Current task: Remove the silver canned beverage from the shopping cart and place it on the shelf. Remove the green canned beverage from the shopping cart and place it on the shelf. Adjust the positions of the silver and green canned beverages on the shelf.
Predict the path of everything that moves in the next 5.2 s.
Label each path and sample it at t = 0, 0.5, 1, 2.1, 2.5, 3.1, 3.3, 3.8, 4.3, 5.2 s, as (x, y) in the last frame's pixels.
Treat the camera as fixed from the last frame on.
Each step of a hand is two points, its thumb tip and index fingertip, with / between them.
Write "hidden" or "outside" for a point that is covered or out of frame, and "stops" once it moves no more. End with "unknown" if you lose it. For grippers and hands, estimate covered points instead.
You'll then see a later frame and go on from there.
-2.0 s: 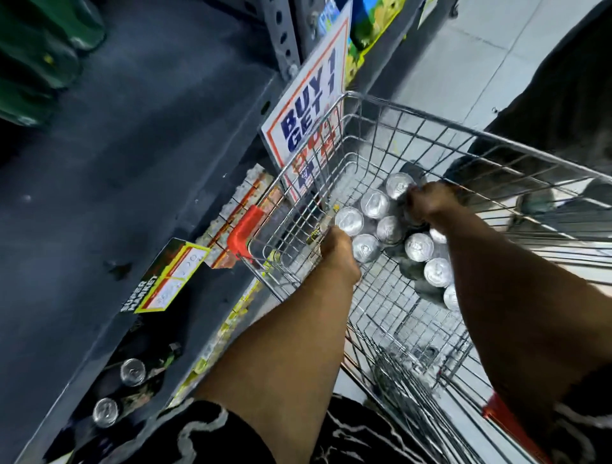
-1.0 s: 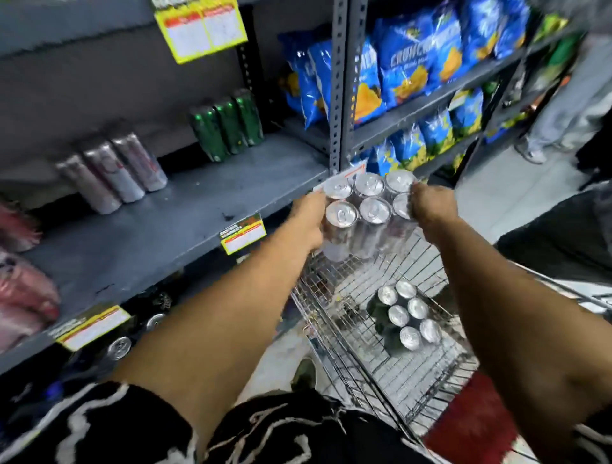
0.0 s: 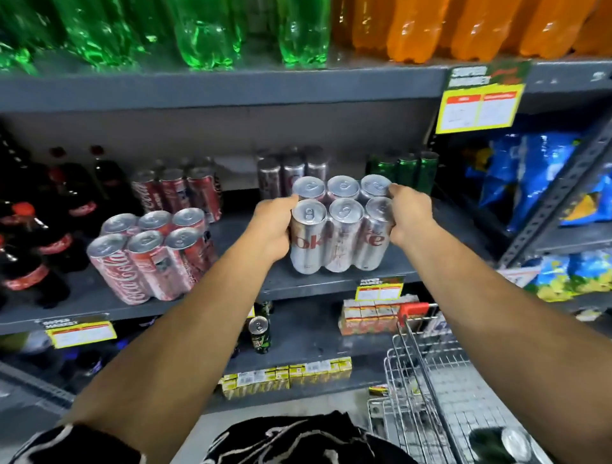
six-pack of silver Diet Coke cans: (341, 223) (297, 214) stops
six-pack of green cans: (501, 447) (501, 447) (501, 447) outside outside (587, 392) (561, 320) (415, 212) (399, 214) (402, 215)
left hand: (302, 200)/(307, 200) (271, 195)/(271, 198) (271, 169)/(265, 166) (539, 420)/(520, 422) (530, 442)/(514, 442) (555, 346)/(543, 353) (532, 274)/(531, 281) (399, 184)/(381, 198) (382, 211)/(374, 215) (255, 220)/(268, 229)
right hand: (383, 188)/(383, 191) (331, 185)/(330, 190) (371, 178)/(380, 192) outside outside outside outside (455, 165)/(464, 181) (424, 185)/(435, 195) (328, 218)/(330, 215)

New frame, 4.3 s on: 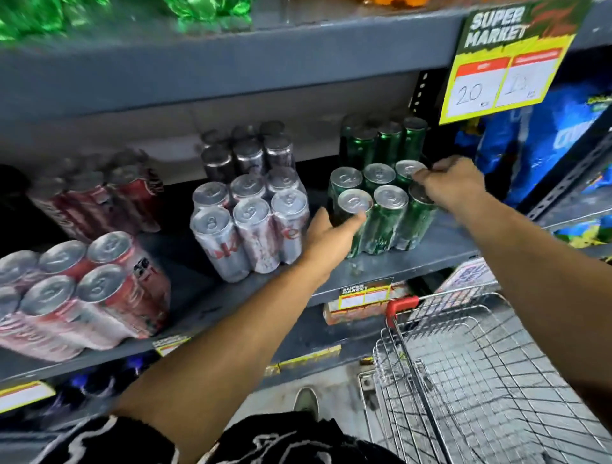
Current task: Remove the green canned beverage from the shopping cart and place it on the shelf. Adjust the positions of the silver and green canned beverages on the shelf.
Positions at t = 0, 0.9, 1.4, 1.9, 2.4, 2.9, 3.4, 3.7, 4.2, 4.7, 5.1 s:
six-pack of silver Diet Coke cans: (251, 224) (255, 226) (266, 249) (267, 254) (270, 255) (272, 250) stops
six-pack of green cans: (382, 207) (387, 209) (387, 209) (387, 209) (387, 209) (387, 209) (390, 209) (394, 208) (415, 212) (427, 212) (429, 212)
left hand: (362, 212)/(353, 214) (203, 238)/(224, 241) (216, 268)/(238, 275) (217, 272)/(241, 279) (218, 273)/(236, 267) (251, 210)/(231, 181) (379, 157)/(354, 165) (375, 169)/(354, 177) (388, 206)/(377, 199) (407, 202)/(399, 208) (409, 202)/(403, 216)
right hand: (411, 170)/(425, 181) (296, 225)/(300, 215) (314, 253)/(309, 238) (319, 253)/(310, 255) (320, 260)/(312, 256) (367, 229)/(379, 211) (428, 189)/(440, 184) (427, 188)/(423, 189) (471, 187)/(456, 195) (490, 187)/(474, 191) (494, 184)/(476, 188)

